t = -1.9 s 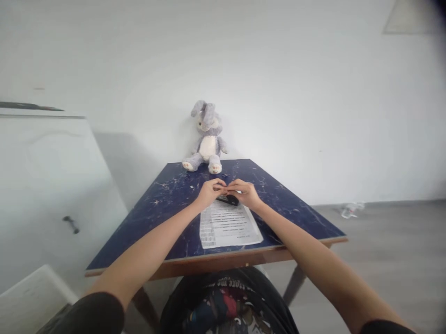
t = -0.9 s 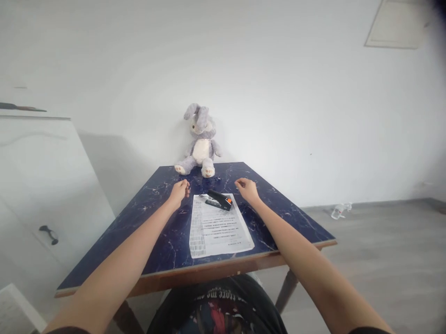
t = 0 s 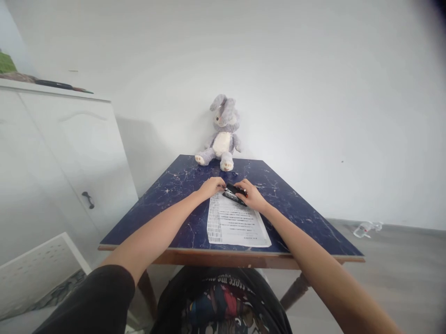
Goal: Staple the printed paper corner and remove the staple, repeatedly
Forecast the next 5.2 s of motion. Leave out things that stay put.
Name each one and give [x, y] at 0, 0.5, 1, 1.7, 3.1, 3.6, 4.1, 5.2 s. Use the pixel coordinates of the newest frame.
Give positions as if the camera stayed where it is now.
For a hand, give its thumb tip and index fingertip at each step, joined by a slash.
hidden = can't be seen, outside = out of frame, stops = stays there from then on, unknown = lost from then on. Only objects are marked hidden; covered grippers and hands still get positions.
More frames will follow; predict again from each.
black and orange stapler: [236, 194] [235, 194] [237, 194] [235, 193] [253, 201] [201, 197] [223, 197] [262, 198]
printed paper sheet: [236, 220] [236, 220] [243, 221] [243, 223] [256, 227] [200, 223] [219, 221] [228, 209]
left hand: [223, 190]/[226, 189] [224, 192]/[226, 191] [221, 194]/[223, 189] [227, 196]/[226, 188] [198, 174]/[196, 175] [164, 162]/[163, 171] [200, 170]/[201, 174] [216, 181]/[219, 181]
right hand: [238, 194]/[233, 188] [238, 194]/[233, 187] [239, 192]/[234, 187] [235, 196]/[233, 188] [247, 190]/[246, 187] [201, 187]/[197, 179] [225, 191]/[223, 183] [261, 203]/[257, 197]

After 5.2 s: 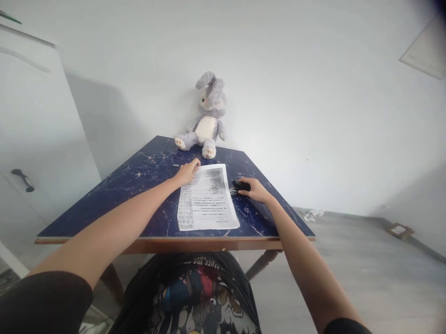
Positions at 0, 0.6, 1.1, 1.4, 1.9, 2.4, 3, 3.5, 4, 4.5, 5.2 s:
black and orange stapler: [240, 187] [242, 189] [243, 190] [240, 174] [211, 185] [213, 177] [216, 173] [213, 185] stops
printed paper sheet: [208, 198] [208, 202] [213, 203] [213, 203] [210, 206] stops
small silver staple strip: [176, 166] [176, 166] [176, 166] [176, 166] [176, 166] [176, 166] [176, 166] [176, 166] [181, 164] [187, 161] [188, 161]
left hand: [197, 168]/[200, 168] [199, 172]/[201, 172] [210, 184]/[212, 182] [208, 180]/[212, 180] [199, 162]/[200, 172] [196, 157]/[198, 167] [189, 163]/[191, 161] [218, 173]/[220, 167] [182, 155]/[184, 153] [187, 164]/[186, 163] [187, 164]/[190, 159]
right hand: [240, 193]/[237, 187] [227, 189]/[227, 185] [243, 193]/[239, 185] [236, 180]/[236, 171] [221, 186]/[212, 180] [216, 183]/[211, 174] [219, 181]/[218, 171] [214, 177]/[211, 171] [241, 168]/[238, 167] [242, 180]/[236, 178] [239, 181]/[234, 174]

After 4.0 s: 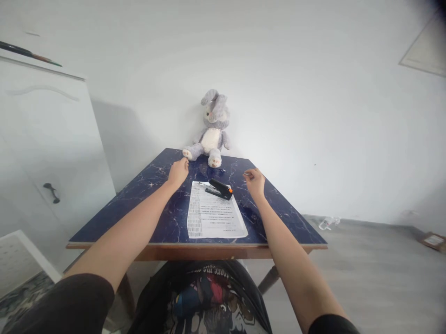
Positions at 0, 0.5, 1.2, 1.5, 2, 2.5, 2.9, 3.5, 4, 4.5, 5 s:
black and orange stapler: [220, 190] [220, 190] [220, 190] [220, 190] [220, 190] [220, 190] [220, 190] [220, 190] [220, 189] [217, 192] [244, 198]
printed paper sheet: [215, 212] [215, 212] [215, 212] [215, 212] [215, 212] [215, 212] [215, 212] [215, 212] [215, 212] [219, 220] [243, 221]
small silver staple strip: [189, 173] [194, 170] [195, 170] [199, 170] [202, 177] [205, 184] [206, 184] [206, 184] [206, 184] hidden hidden
left hand: [190, 165]/[191, 163] [194, 172]/[194, 172] [194, 173]/[197, 168] [200, 171]/[200, 169] [204, 169]/[203, 170] [205, 185]/[207, 185] [206, 185]/[206, 185] [207, 186]/[207, 186] [201, 189]/[204, 184] [209, 195]/[214, 187] [208, 180]/[207, 181]
right hand: [246, 175]/[243, 174] [248, 186]/[242, 185] [245, 187]/[240, 181] [243, 188]/[238, 184] [244, 188]/[238, 184] [243, 187]/[238, 186] [243, 188]/[238, 186] [243, 187]/[238, 185] [225, 183]/[223, 182] [218, 198]/[215, 189] [245, 203]/[242, 195]

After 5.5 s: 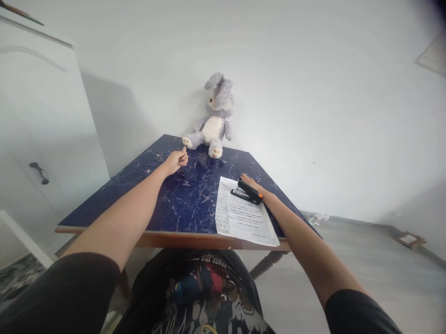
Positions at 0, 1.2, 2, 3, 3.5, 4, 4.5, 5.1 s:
black and orange stapler: [247, 192] [218, 186] [248, 173] [246, 190] [246, 190] [249, 185] [252, 180] [224, 184]
printed paper sheet: [245, 214] [213, 207] [214, 203] [216, 205] [219, 208] [219, 209] [220, 207] [218, 200]
left hand: [189, 147]/[182, 159] [195, 147]/[192, 159] [206, 171]/[209, 173] [207, 175]/[210, 177] [211, 177]/[213, 178] [211, 176]/[215, 176] [216, 180]/[219, 179] [211, 166]/[212, 170]
right hand: [241, 185]/[238, 179] [214, 178]/[209, 170] [247, 177]/[247, 173] [245, 169]/[243, 180] [236, 174]/[234, 184] [231, 179]/[231, 179] [248, 183]/[253, 183] [234, 187]/[226, 181]

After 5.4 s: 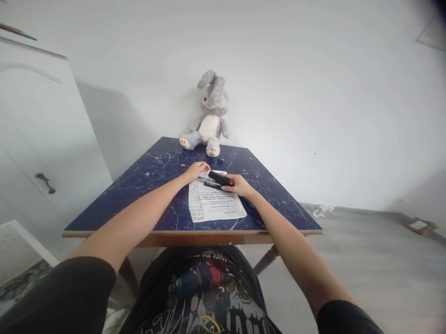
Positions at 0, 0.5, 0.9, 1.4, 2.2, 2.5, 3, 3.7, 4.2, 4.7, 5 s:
left hand: [207, 163]/[210, 169] [211, 167]/[211, 169] [199, 154]/[200, 152] [229, 172]/[230, 167] [188, 171]/[189, 170] [189, 165]/[190, 164] [209, 162]/[208, 163] [208, 176]/[210, 173] [209, 179]/[211, 174] [207, 178]/[210, 175] [203, 177]/[208, 176]
right hand: [223, 188]/[220, 178] [228, 177]/[218, 174] [224, 182]/[224, 175] [229, 173]/[223, 171] [244, 174]/[240, 170] [223, 185]/[222, 173] stops

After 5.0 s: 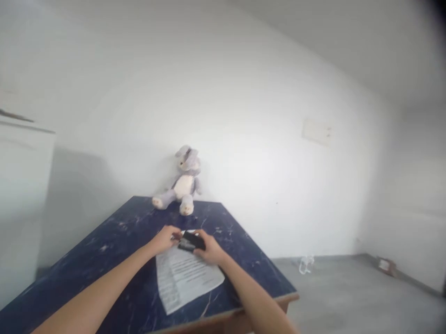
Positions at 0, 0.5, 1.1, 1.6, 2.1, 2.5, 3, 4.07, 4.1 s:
black and orange stapler: [192, 242] [195, 241] [200, 243] [201, 256] [225, 252] [158, 250] [191, 258] [225, 232] [225, 233]
printed paper sheet: [186, 274] [186, 274] [183, 286] [201, 276] [223, 269] [157, 267] [188, 274] stops
left hand: [177, 242]/[183, 241] [177, 245]/[180, 243] [190, 252]/[193, 237] [176, 223]/[176, 227] [144, 208]/[138, 217] [120, 207]/[115, 220] [150, 211]/[144, 221] [181, 233]/[183, 235] [182, 233]/[183, 236]
right hand: [198, 253]/[194, 235] [197, 254]/[193, 237] [200, 252]/[198, 239] [203, 265]/[202, 250] [213, 235]/[214, 232] [157, 236]/[157, 228] [181, 240]/[182, 230] [224, 233]/[220, 224] [223, 234]/[219, 226]

